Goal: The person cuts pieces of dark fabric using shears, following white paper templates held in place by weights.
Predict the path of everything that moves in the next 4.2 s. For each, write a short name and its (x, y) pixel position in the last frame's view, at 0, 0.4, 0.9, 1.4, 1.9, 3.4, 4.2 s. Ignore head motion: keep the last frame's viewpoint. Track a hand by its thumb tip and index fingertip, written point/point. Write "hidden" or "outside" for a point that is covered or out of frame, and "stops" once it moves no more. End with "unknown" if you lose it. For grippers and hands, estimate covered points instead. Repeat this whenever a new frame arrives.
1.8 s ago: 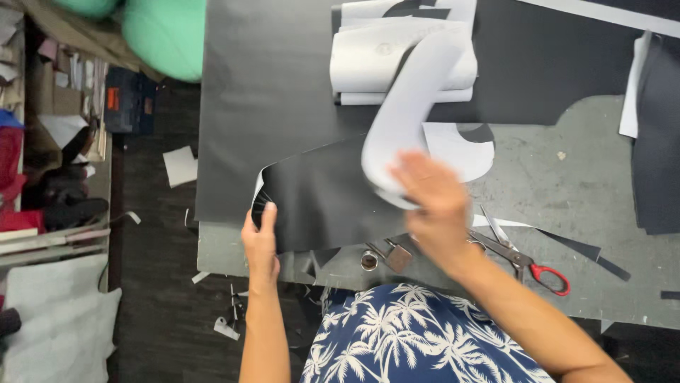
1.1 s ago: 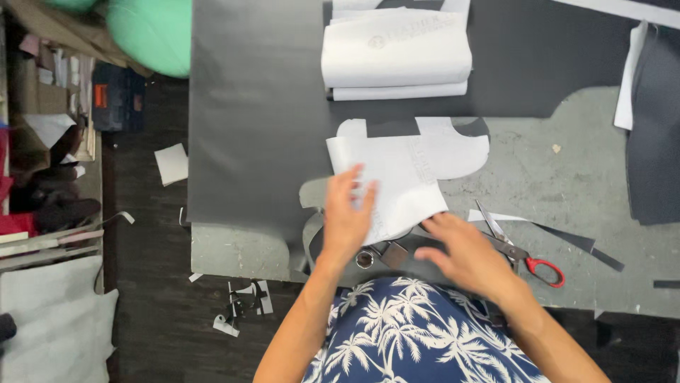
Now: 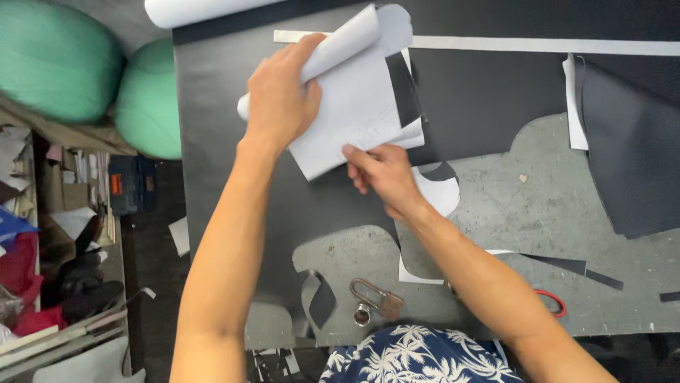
large white-backed dark fabric piece: (340, 101) (347, 86) (392, 148) stops
larger white crescent template: (438, 191) (438, 191) (404, 175) (402, 158) (300, 302) (343, 264) hidden
large dark fabric sheet: (292, 197) (292, 197) (292, 197) (292, 197) (292, 197) (300, 174) (299, 182)
curled dark fabric scrap: (318, 300) (318, 300) (318, 300) (309, 267) hidden hidden hidden
left hand: (310, 86)/(316, 37) (366, 114)/(355, 79) (362, 184)/(349, 156) (335, 279)/(317, 262) (324, 290)/(321, 272) (278, 270)/(266, 260) (350, 263)/(351, 242)
right hand: (351, 154)/(357, 174) (415, 175)/(410, 170) (436, 173)/(458, 164) (422, 151)/(431, 143) (315, 278)/(307, 273) (373, 290)/(377, 259) (377, 283)/(379, 261)

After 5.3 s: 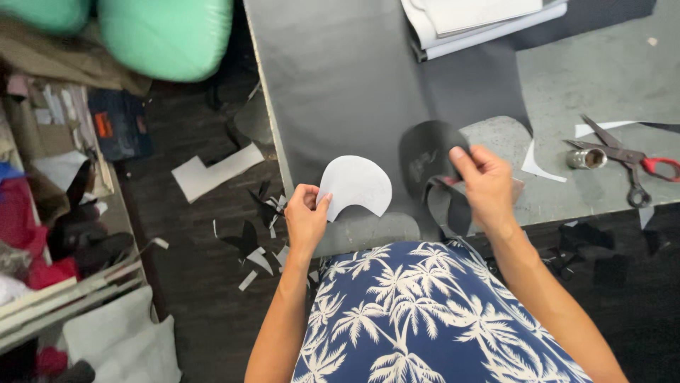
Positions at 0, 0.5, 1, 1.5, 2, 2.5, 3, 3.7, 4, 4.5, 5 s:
smaller white crescent template: (356, 183) (337, 198) (364, 200) (348, 178) stops
larger white crescent template: (430, 154) (316, 136) (316, 136) (316, 136) (386, 89) (386, 90) (418, 93) (458, 79) (463, 79) (446, 79) (446, 79)
left hand: (328, 195)/(319, 195) (322, 206)/(312, 200) (342, 203)/(340, 196) (316, 178)/(306, 163) (387, 117)/(373, 90) (327, 157)/(319, 136) (330, 168)/(320, 138) (323, 167)/(317, 138) (323, 168)/(317, 140) (311, 178)/(305, 154) (327, 203)/(316, 171)
right hand: (453, 152)/(447, 155) (342, 210)/(332, 193) (383, 191)/(387, 159) (407, 185)/(408, 167) (421, 198)/(420, 182) (426, 110)/(434, 106) (454, 96)/(464, 92) (493, 89)/(504, 89) (495, 91)/(506, 93) (500, 112)/(514, 113) (457, 205)/(458, 184)

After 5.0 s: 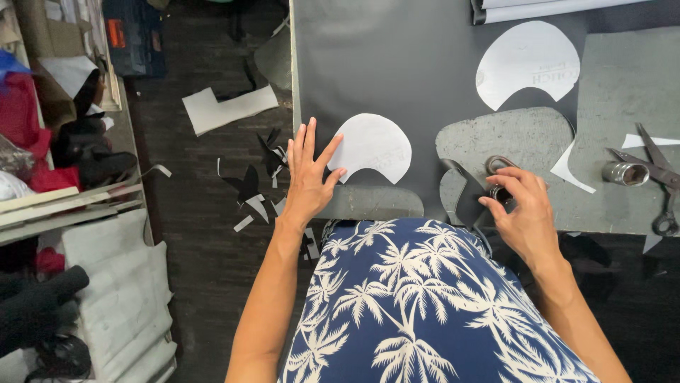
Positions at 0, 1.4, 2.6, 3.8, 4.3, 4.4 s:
small metal socket weight: (499, 195) (490, 189) (399, 140) (346, 144) (372, 134) hidden
red-handled shears: (661, 176) (661, 176) (661, 176) (575, 198) (468, 258) (418, 277)
left hand: (345, 172)/(340, 136) (340, 167)/(340, 137) (352, 167)/(355, 134) (360, 161)/(352, 129) (386, 166)/(388, 143) (384, 172)/(383, 143)
right hand: (481, 203)/(489, 182) (481, 201)/(493, 176) (395, 154)/(393, 128) (564, 230)/(597, 200) (455, 302)/(450, 280) (413, 323)/(414, 309)

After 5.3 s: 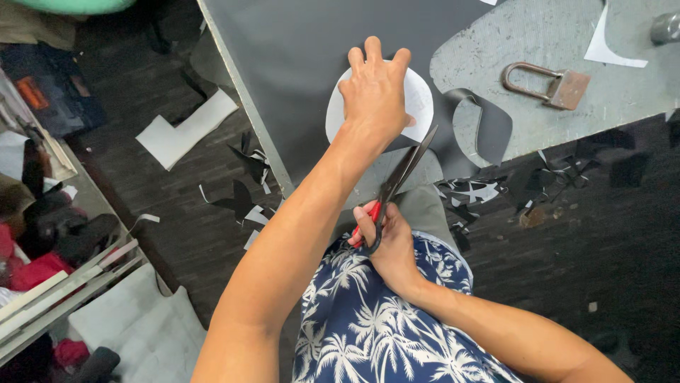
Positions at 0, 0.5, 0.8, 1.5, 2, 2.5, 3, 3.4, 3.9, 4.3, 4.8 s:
red-handled shears: (388, 191) (389, 190) (393, 190) (401, 192) (420, 188) (435, 181) (447, 163) (457, 145) (469, 110) (476, 93) (478, 77)
left hand: (409, 126)/(404, 61) (404, 127)/(398, 71) (402, 128)/(397, 72) (402, 130)/(396, 75) (402, 128)/(393, 77) (404, 125)/(397, 71) (408, 120)/(398, 82) (409, 116)/(400, 51) (413, 102)/(362, 56) (417, 98)/(371, 49) (418, 96)/(387, 63)
right hand: (358, 211)/(362, 213) (354, 212)/(361, 216) (357, 216)/(362, 220) (367, 224)/(374, 226) (390, 226)/(399, 225) (411, 219)/(421, 217) (433, 205)/(443, 199) (450, 190)/(461, 183) (477, 160)/(490, 150) (491, 143)/(503, 131) (499, 124)/(514, 109)

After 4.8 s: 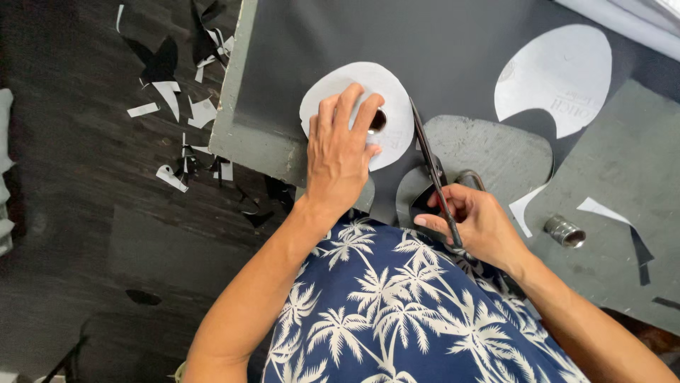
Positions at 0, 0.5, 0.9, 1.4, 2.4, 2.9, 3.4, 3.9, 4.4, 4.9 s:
red-handled shears: (433, 172) (438, 162) (444, 151) (454, 128) (465, 68) (554, 140) (513, 131) (447, 227) (411, 214) (409, 214)
curled dark fabric scrap: (423, 202) (423, 202) (423, 202) (423, 202) (423, 202) (423, 202) (431, 186) hidden hidden hidden
left hand: (379, 147)/(381, 99) (374, 150)/(374, 101) (377, 150)/(372, 99) (374, 150)/(369, 92) (373, 146)/(369, 96) (397, 215)/(388, 185) (370, 216)/(382, 206) (371, 171)/(361, 123) (385, 109)/(404, 73) (380, 93)/(406, 69)
right hand: (419, 222)/(434, 213) (433, 212)/(448, 200) (441, 199)/(461, 190) (451, 176)/(474, 157) (503, 113)/(501, 75) (558, 185)/(548, 158) (539, 180)/(532, 158) (455, 269)/(447, 253) (410, 259)/(410, 249) (403, 257)/(404, 247)

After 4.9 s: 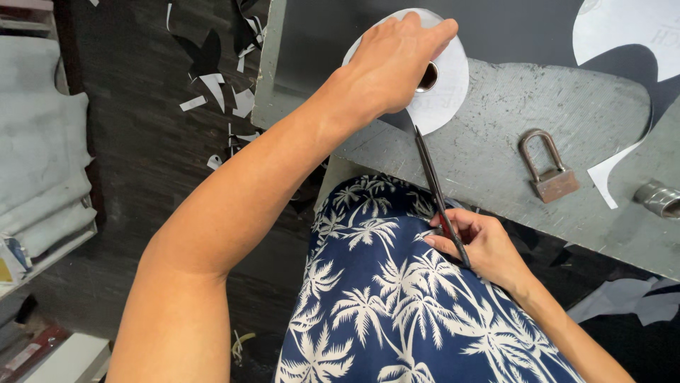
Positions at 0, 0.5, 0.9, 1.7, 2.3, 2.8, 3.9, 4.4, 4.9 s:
red-handled shears: (438, 197) (435, 191) (435, 186) (440, 173) (447, 150) (453, 137) (446, 100) (447, 94) (445, 91)
left hand: (411, 65)/(440, 35) (411, 66)/(438, 40) (412, 66)/(433, 44) (377, 81)/(415, 65) (374, 85)/(411, 70) (373, 86)/(404, 68) (409, 60)/(402, 51) (420, 56)/(404, 58) (418, 54)/(405, 55)
right hand: (429, 241)/(431, 232) (426, 239)/(430, 228) (427, 232)/(430, 220) (446, 220)/(446, 210) (465, 197)/(468, 187) (473, 182)/(481, 165) (484, 138)/(486, 114) (485, 128)/(483, 103) (480, 123)/(486, 98)

